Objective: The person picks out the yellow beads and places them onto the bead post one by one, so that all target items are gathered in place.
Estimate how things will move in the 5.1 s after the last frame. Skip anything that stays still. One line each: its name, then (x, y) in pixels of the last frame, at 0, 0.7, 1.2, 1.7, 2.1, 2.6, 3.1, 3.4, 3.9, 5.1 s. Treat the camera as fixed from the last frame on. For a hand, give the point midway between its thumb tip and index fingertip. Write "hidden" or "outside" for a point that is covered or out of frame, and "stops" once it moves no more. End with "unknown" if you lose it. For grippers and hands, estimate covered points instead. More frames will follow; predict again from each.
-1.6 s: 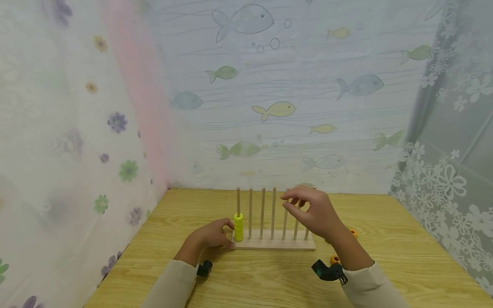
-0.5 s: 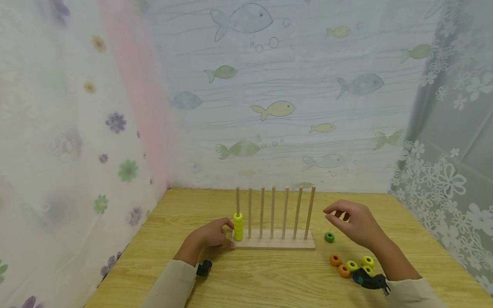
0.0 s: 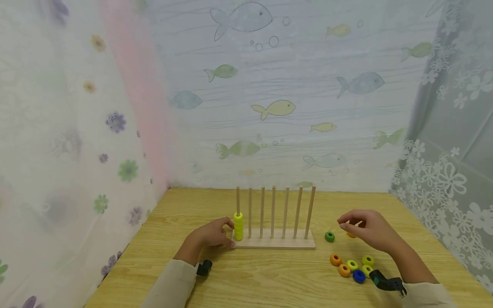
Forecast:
yellow bead: (367, 270) (367, 270) (368, 272) (363, 265) (360, 261) (358, 256) (358, 256) (357, 254) (355, 251) (347, 236)
right hand: (337, 223) (356, 242) (359, 253) (357, 252) (356, 252) (356, 251) (355, 252) (354, 252) (351, 248) (342, 234)

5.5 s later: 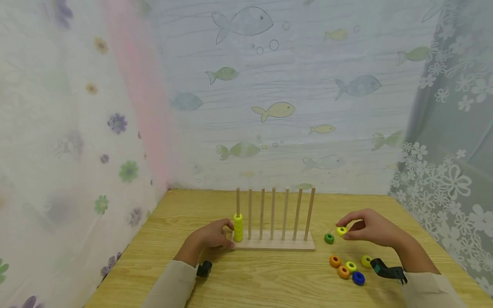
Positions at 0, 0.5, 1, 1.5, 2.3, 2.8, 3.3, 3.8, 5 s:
yellow bead: (342, 231) (337, 225) (332, 221) (328, 217) (316, 208) (311, 205) (308, 201) (303, 196) (280, 187)
right hand: (338, 230) (333, 224) (329, 221) (325, 217) (312, 209) (306, 205) (304, 202) (299, 197) (277, 189)

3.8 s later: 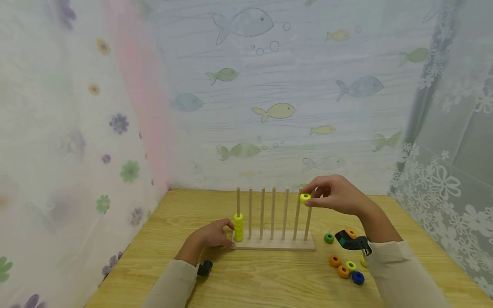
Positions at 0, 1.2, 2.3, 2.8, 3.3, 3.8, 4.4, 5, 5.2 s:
yellow bead: (306, 198) (283, 189) (261, 189) (251, 188) (243, 185) (239, 185) stops
right hand: (302, 199) (280, 192) (258, 190) (248, 190) (241, 188) stops

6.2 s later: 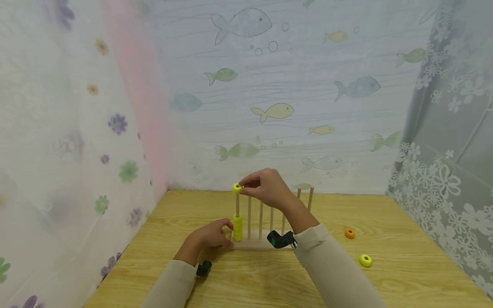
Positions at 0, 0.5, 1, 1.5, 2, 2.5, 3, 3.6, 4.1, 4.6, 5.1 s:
yellow bead: (237, 188) (238, 212) stops
yellow bead: (366, 260) (366, 260) (366, 260) (366, 260) (366, 260) (366, 260) (366, 260) (366, 260) (366, 260) (365, 260) (316, 199)
right hand: (237, 190) (237, 190) (238, 189) (250, 191) (267, 203) (286, 212) (303, 215) (326, 220) (339, 235) (359, 252) (309, 202)

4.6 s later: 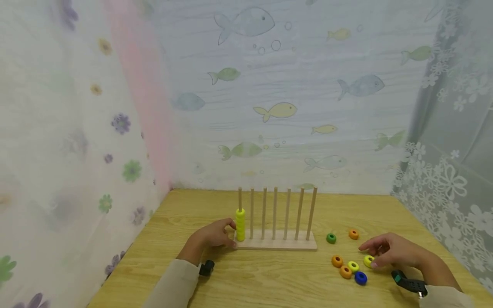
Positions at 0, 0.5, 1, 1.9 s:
yellow bead: (369, 261) (320, 199) (245, 184) (240, 206)
right hand: (363, 253) (312, 202) (243, 185) unknown

